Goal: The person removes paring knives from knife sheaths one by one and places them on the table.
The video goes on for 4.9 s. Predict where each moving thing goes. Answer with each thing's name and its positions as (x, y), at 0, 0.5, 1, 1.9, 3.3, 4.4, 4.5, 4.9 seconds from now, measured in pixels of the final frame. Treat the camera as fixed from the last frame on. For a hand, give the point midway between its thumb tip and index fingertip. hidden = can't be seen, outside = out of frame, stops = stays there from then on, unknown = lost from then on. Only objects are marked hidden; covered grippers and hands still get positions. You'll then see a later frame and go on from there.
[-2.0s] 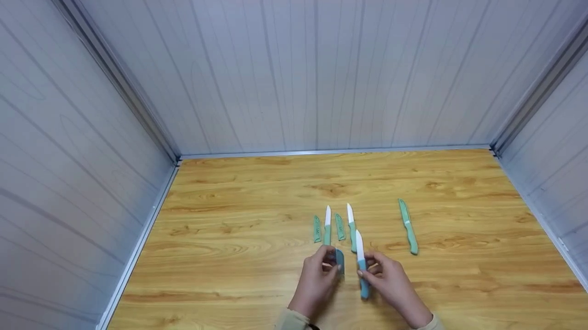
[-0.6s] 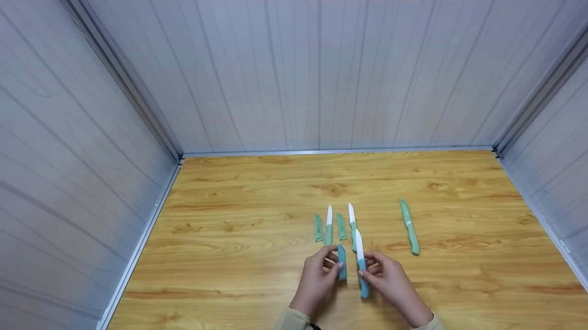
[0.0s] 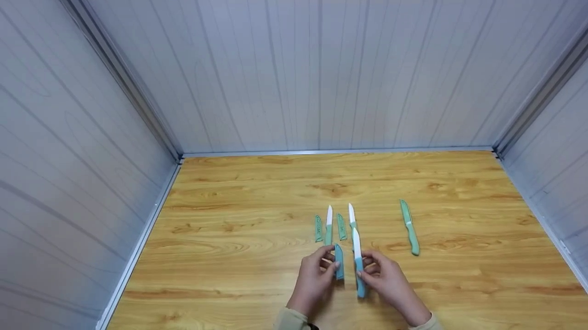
blue-handled paring knife: (359, 263) (351, 259) (341, 256) (325, 251) (314, 242) (312, 237) stops
blue knife sheath: (339, 261) (331, 258) (325, 256) (310, 248) (302, 241) stops
left hand: (336, 253) (328, 249) (321, 247) (307, 239) (298, 233) stops
right hand: (355, 262) (347, 258) (336, 254) (321, 248) (312, 241) (309, 235) stops

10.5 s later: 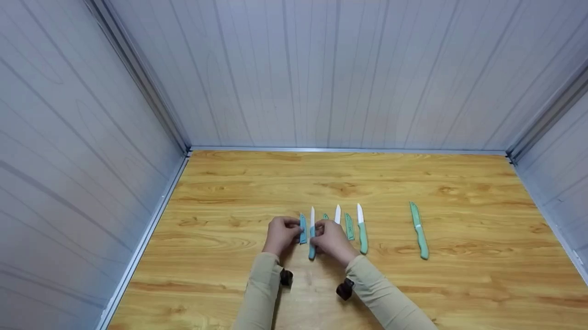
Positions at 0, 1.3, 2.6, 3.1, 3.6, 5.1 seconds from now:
left hand: (299, 224) (298, 225) (298, 228) (308, 225) (321, 226) (383, 236)
right hand: (310, 233) (310, 234) (316, 239) (322, 240) (337, 240) (401, 253)

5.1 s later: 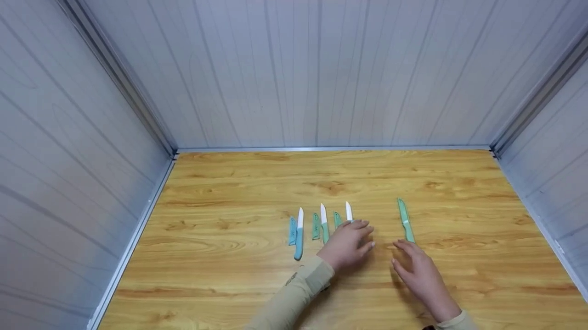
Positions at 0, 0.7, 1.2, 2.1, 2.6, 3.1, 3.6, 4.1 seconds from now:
left hand: (371, 234) (393, 227) (398, 223) stops
right hand: (389, 250) (402, 248) (403, 246) (404, 246) (404, 245) (403, 243) (401, 239) (404, 236)

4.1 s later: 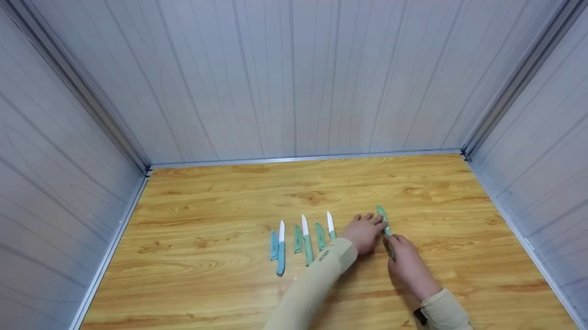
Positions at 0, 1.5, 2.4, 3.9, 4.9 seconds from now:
green paring knife with sheath: (387, 232) (389, 235) (386, 235) (356, 240) (339, 251)
left hand: (380, 227) (383, 231) (379, 229) (347, 238) (334, 249)
right hand: (386, 244) (392, 247) (393, 246) (366, 247) (354, 254)

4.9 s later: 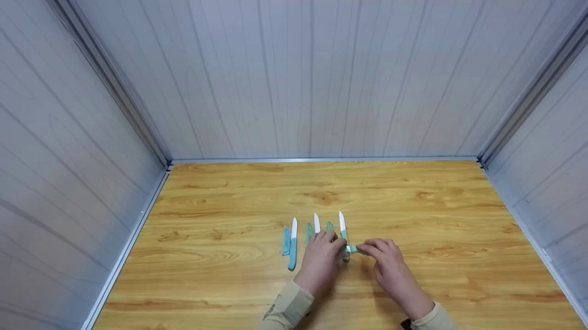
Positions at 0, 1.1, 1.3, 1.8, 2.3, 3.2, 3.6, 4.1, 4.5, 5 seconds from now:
green paring knife with sheath: (350, 248) (342, 260) (341, 261) stops
left hand: (345, 247) (338, 259) (337, 260) (336, 262) stops
right hand: (365, 252) (349, 263) stops

